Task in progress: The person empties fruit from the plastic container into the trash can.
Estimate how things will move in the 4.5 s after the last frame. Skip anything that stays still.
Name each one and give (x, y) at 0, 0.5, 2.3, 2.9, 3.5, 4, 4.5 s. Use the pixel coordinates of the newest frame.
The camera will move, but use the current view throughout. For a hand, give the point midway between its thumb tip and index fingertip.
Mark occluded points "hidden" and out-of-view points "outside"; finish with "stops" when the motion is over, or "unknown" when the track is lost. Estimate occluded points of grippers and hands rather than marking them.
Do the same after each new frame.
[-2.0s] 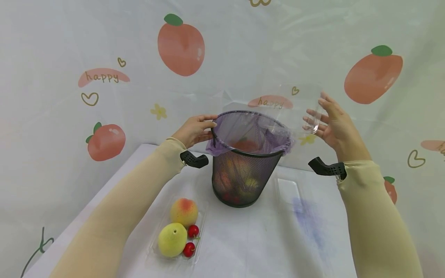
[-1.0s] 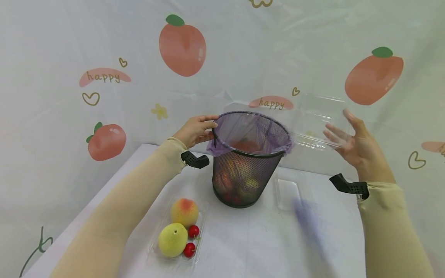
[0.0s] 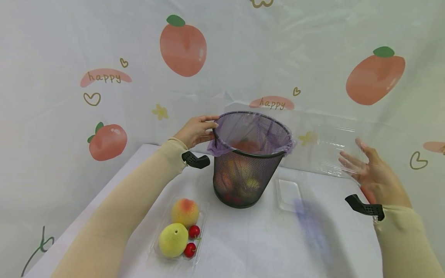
empty clear plastic container: (337, 151) (337, 168) (351, 206) (348, 214) (342, 216) (339, 218) (335, 218)
right hand: (358, 142) (359, 159) (370, 200) (369, 205) (362, 207) (361, 206) (358, 208)

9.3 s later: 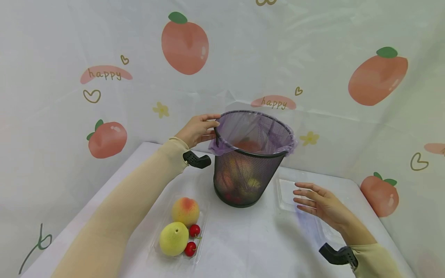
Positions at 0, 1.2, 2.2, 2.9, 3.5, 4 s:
right hand: (300, 190) (239, 214) (214, 218) (206, 216) (202, 216) (201, 213)

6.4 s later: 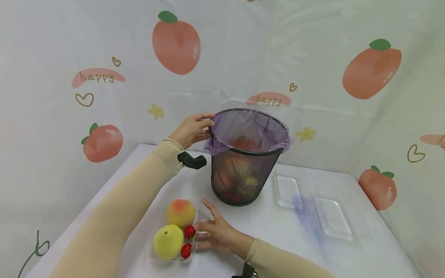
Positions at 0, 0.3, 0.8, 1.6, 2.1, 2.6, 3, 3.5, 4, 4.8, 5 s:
clear plastic container with peach, pear and cherries: (175, 230) (177, 231) (182, 232) (193, 234) (205, 233) (219, 231) (229, 230) (243, 229) (258, 224) (290, 216) (299, 214)
right hand: (196, 214) (198, 215) (202, 216) (214, 216) (226, 215) (239, 215) (247, 213) (261, 210) (276, 206) (303, 195) (311, 193)

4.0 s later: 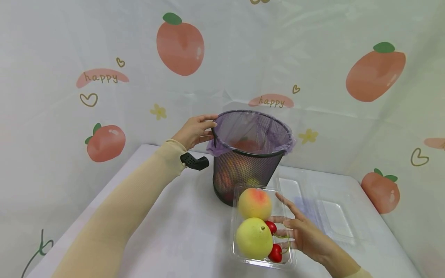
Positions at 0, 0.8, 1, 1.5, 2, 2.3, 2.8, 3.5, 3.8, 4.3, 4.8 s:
clear plastic container with peach, pear and cherries: (261, 225) (292, 218) (302, 216) (317, 209) (329, 200) (335, 194) (337, 182) (336, 163) (338, 154) (333, 145) (322, 139)
right hand: (278, 208) (305, 198) (314, 196) (329, 191) (340, 183) (346, 177) (350, 168) (351, 152) (353, 143) (351, 131) (343, 124)

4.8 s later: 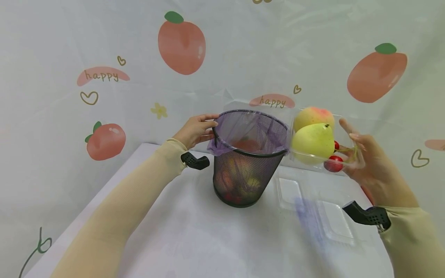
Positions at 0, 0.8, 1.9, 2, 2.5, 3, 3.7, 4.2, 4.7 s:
clear plastic container with peach, pear and cherries: (323, 140) (308, 130) (287, 122) (286, 122) (282, 122) (281, 122) (278, 119) (276, 117) (273, 117)
right hand: (344, 124) (331, 115) (310, 104) (309, 103) (307, 104) (304, 104) (301, 100) (297, 98) (292, 96)

